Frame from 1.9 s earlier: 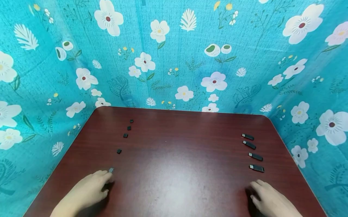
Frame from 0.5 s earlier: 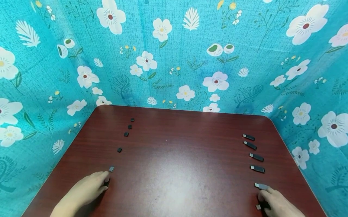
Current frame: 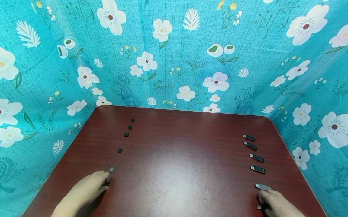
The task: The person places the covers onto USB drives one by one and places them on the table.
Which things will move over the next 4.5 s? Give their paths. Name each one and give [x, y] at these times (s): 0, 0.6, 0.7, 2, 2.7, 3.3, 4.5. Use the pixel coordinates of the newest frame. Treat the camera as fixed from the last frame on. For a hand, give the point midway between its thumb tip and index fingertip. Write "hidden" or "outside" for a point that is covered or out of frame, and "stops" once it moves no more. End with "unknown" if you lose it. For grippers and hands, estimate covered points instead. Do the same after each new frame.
black USB drive: [259, 202] [254, 194] [249, 191] [231, 176] [221, 172] [215, 170] [203, 166]
black USB cap: hidden [116, 178] [121, 176] [151, 165] [162, 163] [170, 163] [180, 163]
left hand: [112, 187] [118, 182] [123, 179] [154, 168] [165, 166] [174, 165] [184, 165]

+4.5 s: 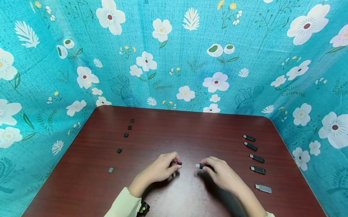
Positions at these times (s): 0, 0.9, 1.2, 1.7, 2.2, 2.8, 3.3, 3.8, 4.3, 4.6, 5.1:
black USB drive: [203, 166] [196, 167] [194, 167] [193, 167] [193, 167] [193, 167] [193, 166] [193, 166] [192, 168] [192, 169] [190, 172]
black USB cap: [179, 163] [183, 165] [183, 165] [185, 166] [185, 166] [187, 165] [186, 164] [186, 164] [186, 166] [185, 168] [184, 172]
left hand: [183, 166] [187, 167] [187, 167] [188, 168] [189, 168] [191, 168] [191, 167] [192, 167] [192, 169] [191, 171] [190, 174]
right hand: [204, 168] [198, 169] [196, 168] [195, 168] [194, 168] [194, 168] [194, 168] [194, 167] [194, 169] [194, 171] [193, 174]

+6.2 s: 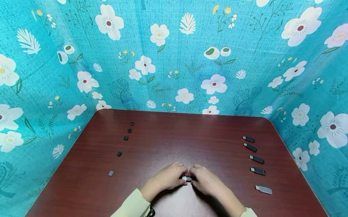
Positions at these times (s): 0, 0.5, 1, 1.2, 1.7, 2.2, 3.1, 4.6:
left hand: [189, 181] [189, 181] [185, 179] [181, 177] [170, 173] [161, 171] [148, 172] [127, 174]
right hand: [194, 182] [194, 182] [194, 179] [196, 176] [204, 173] [212, 172] [227, 175] [251, 185]

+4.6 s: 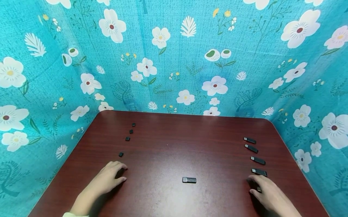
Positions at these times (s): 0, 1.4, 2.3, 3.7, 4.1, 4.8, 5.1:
gray USB drive: hidden [265, 191] [263, 189] [248, 181] [243, 179] [236, 176] [235, 176]
gray USB cap: hidden [113, 174] [116, 173] [133, 166] [138, 165] [144, 164] [146, 164]
left hand: [128, 174] [118, 176] [121, 175] [138, 167] [142, 166] [149, 166] [152, 165]
right hand: [252, 186] [268, 194] [265, 191] [249, 183] [245, 180] [238, 177] [237, 177]

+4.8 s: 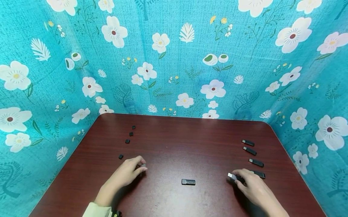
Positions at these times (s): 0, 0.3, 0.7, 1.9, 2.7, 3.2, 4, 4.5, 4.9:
gray USB drive: [234, 178] [233, 177] [228, 174] [217, 171] [211, 170] [206, 169] [198, 168] [196, 168] [195, 168]
gray USB cap: [144, 166] [146, 165] [151, 165] [163, 165] [168, 165] [173, 166] [179, 166] [181, 166] [183, 166]
left hand: [149, 167] [151, 167] [156, 167] [167, 166] [172, 166] [177, 167] [183, 167] [186, 167] [187, 167]
right hand: [237, 179] [235, 179] [231, 175] [219, 171] [213, 170] [208, 170] [201, 169] [199, 168] [197, 168]

